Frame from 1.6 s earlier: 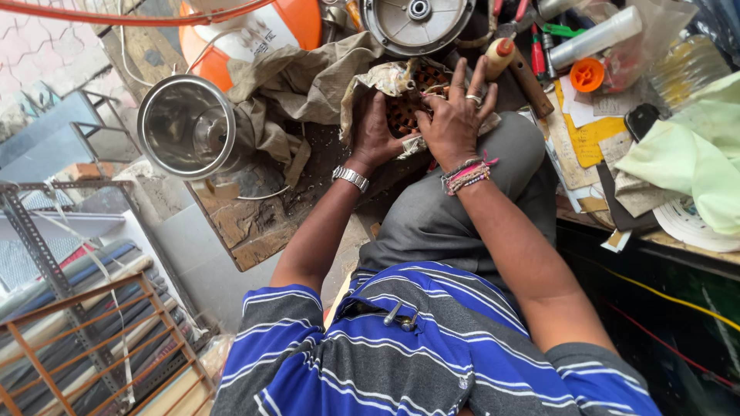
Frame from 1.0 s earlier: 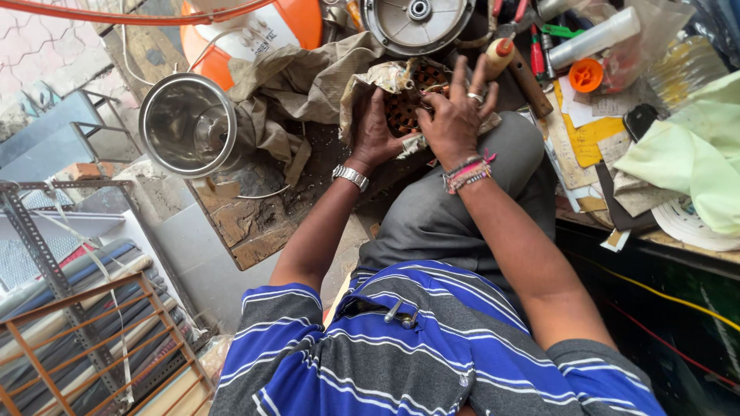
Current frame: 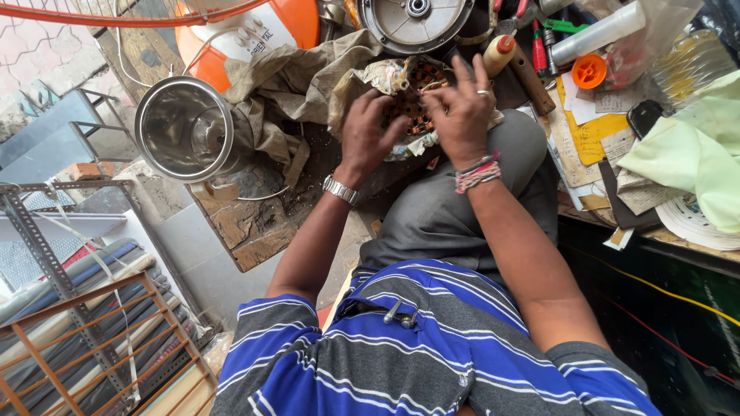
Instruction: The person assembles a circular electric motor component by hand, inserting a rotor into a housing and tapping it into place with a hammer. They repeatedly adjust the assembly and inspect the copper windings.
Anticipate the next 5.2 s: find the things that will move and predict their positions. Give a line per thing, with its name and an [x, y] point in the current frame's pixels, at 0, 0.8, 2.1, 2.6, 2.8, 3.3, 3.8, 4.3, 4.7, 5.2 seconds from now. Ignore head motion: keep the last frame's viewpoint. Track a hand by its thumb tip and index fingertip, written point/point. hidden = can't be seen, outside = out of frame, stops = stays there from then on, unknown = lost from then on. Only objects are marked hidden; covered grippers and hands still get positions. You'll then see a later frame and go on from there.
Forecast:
left hand: [406, 121]/[387, 96] [410, 86]/[411, 73] [406, 63]/[402, 57] [406, 62]/[404, 54] [410, 58]/[407, 51] [423, 87]/[418, 65] [415, 72]/[414, 66] [421, 61]/[422, 55] [407, 44]/[413, 51] [353, 61]/[353, 50]
right hand: [424, 99]/[432, 100] [429, 101]/[430, 89] [426, 94]/[426, 90] [431, 96]/[427, 91] [425, 107]/[423, 98] [419, 96]/[429, 94] [431, 99]/[436, 92] [426, 110]/[432, 103] [427, 111]/[432, 104] [436, 96]/[442, 88]

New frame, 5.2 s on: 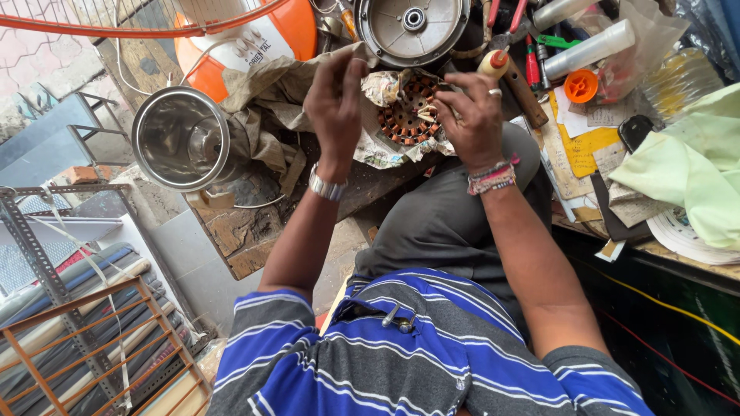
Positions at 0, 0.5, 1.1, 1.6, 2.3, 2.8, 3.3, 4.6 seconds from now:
copper-wound motor stator: [410, 110] [410, 110] [410, 110] [421, 113] [438, 122] [470, 113] [480, 118] [476, 118]
crumpled newspaper sheet: [382, 139] [377, 129] [387, 167] [387, 167] [387, 167] [387, 167] [383, 152] [394, 140]
left hand: [355, 70]/[355, 59] [391, 153]/[377, 157] [393, 111]/[384, 93] [417, 106]/[400, 111] [405, 85]/[412, 86] [361, 117]/[368, 60] [333, 122]/[330, 131] [403, 144]/[412, 122]
right hand: [435, 105]/[441, 98] [427, 172]/[427, 162] [423, 176]/[426, 164] [421, 173]/[426, 165] [494, 107]/[428, 94] [534, 118]/[451, 81] [544, 124]/[468, 86] [538, 122]/[460, 90]

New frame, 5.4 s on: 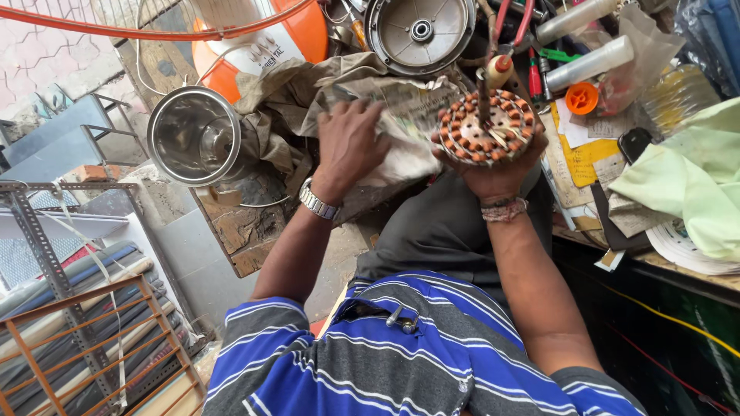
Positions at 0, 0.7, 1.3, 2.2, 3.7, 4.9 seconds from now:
copper-wound motor stator: [487, 128] [488, 133] [489, 127] [505, 141] [477, 149] hidden
crumpled newspaper sheet: [399, 136] [385, 189] stops
round blue metal motor cover: [421, 29] [421, 29] [418, 35] [417, 31] [461, 94] [449, 138]
left hand: [380, 140]/[379, 108] [394, 100]/[392, 92] [398, 39]/[368, 40] [382, 70]/[372, 66] [405, 143]/[397, 134] [378, 140]/[404, 141]
right hand: [545, 128]/[475, 98] [550, 133]/[477, 100] [549, 128]/[478, 98] [560, 149]/[512, 110] [533, 146]/[484, 120] [483, 154]/[463, 120]

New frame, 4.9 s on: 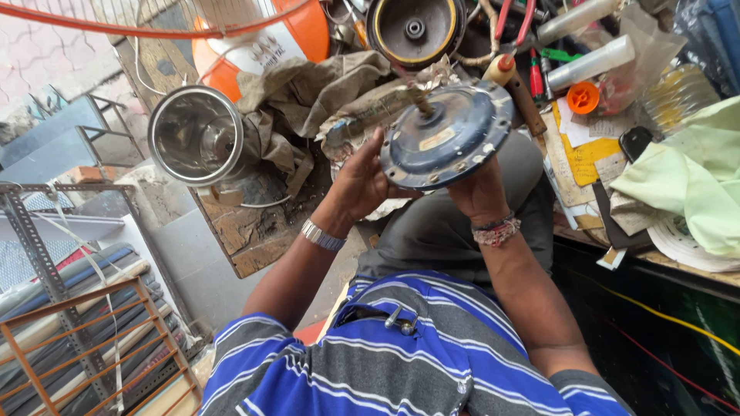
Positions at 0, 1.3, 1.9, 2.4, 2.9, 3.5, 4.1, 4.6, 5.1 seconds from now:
round blue metal motor cover: [446, 135] [412, 134] [410, 138] [412, 134] [414, 133] [414, 133] [417, 120] [414, 123] [414, 127]
short metal pipe: hidden [465, 84] [465, 84] [465, 84] [470, 89] [482, 97] [494, 98] [446, 100] [408, 110]
left hand: [375, 139]/[402, 140] [415, 132]/[412, 118] [415, 134]/[411, 122] [418, 138]/[407, 129] [420, 137]/[409, 126] [422, 133]/[411, 124] [427, 120]/[419, 107] [428, 122]/[423, 108] [423, 123]/[416, 106]
right hand: [481, 151]/[461, 118] [446, 116]/[443, 94] [434, 153]/[458, 161] [477, 102]/[488, 89] [473, 114]/[496, 98] [492, 112]/[503, 95] [491, 107]/[507, 86] [464, 110]/[478, 84] [416, 117]/[414, 91]

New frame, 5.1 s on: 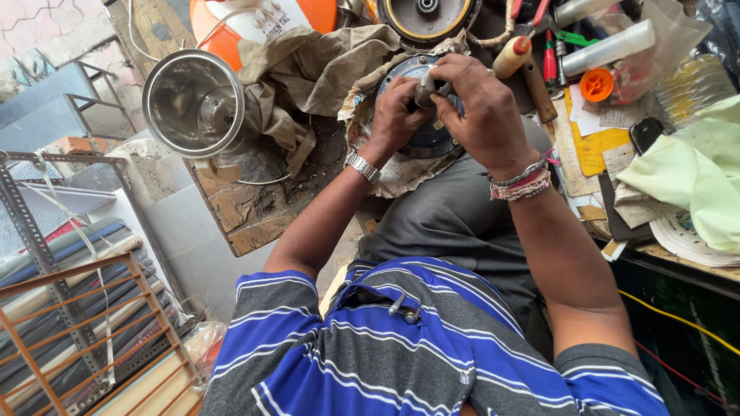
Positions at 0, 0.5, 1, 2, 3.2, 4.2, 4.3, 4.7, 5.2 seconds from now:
short metal pipe: [430, 90] [419, 92] [423, 93] [398, 97] [410, 87] [410, 90] [409, 89] [408, 93] [397, 71]
left hand: [435, 105]/[429, 86] [445, 116]/[435, 61] [447, 103]/[447, 65] [421, 109]/[416, 101] [423, 94]/[430, 73] [422, 94]/[431, 79] [421, 92]/[431, 78] [416, 90]/[428, 73] [408, 72]/[418, 52]
right hand: [433, 98]/[434, 69] [435, 113]/[450, 55] [422, 132]/[471, 46] [440, 83]/[441, 82] [431, 101]/[429, 84] stops

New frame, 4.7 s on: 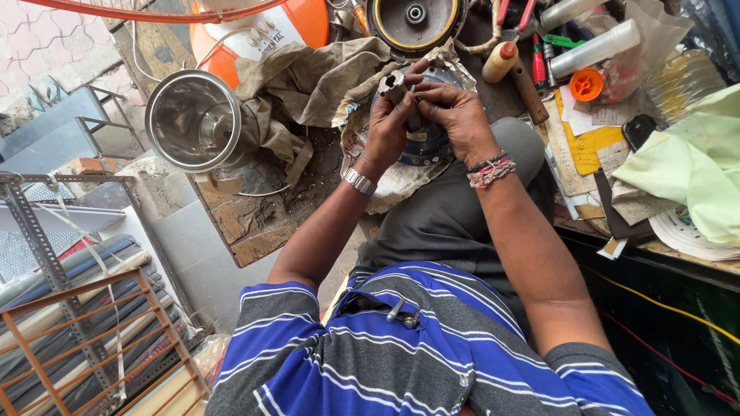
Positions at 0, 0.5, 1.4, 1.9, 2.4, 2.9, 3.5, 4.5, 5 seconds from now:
short metal pipe: [400, 98] [387, 78] [415, 91] [422, 90] [419, 89] [418, 98] [426, 97] [422, 98] [416, 104]
wooden-handled hammer: [526, 88] [526, 88] [524, 73] [531, 45] [658, 17] [516, 117] [549, 84] [526, 76] [447, 102]
left hand: [410, 95]/[420, 78] [400, 78]/[409, 59] [438, 101]/[441, 80] [443, 101]/[439, 92] [439, 105]/[425, 82] [435, 111]/[438, 79] [436, 117]/[426, 96] [432, 116]/[423, 92] [429, 120]/[428, 89]
right hand: [421, 107]/[419, 95] [425, 105]/[421, 94] [522, 100]/[540, 70] [541, 62]/[550, 42] [652, 31]/[664, 20] [521, 141]/[536, 130] [530, 138]/[560, 90] [531, 139]/[562, 77] [463, 141]/[457, 86]

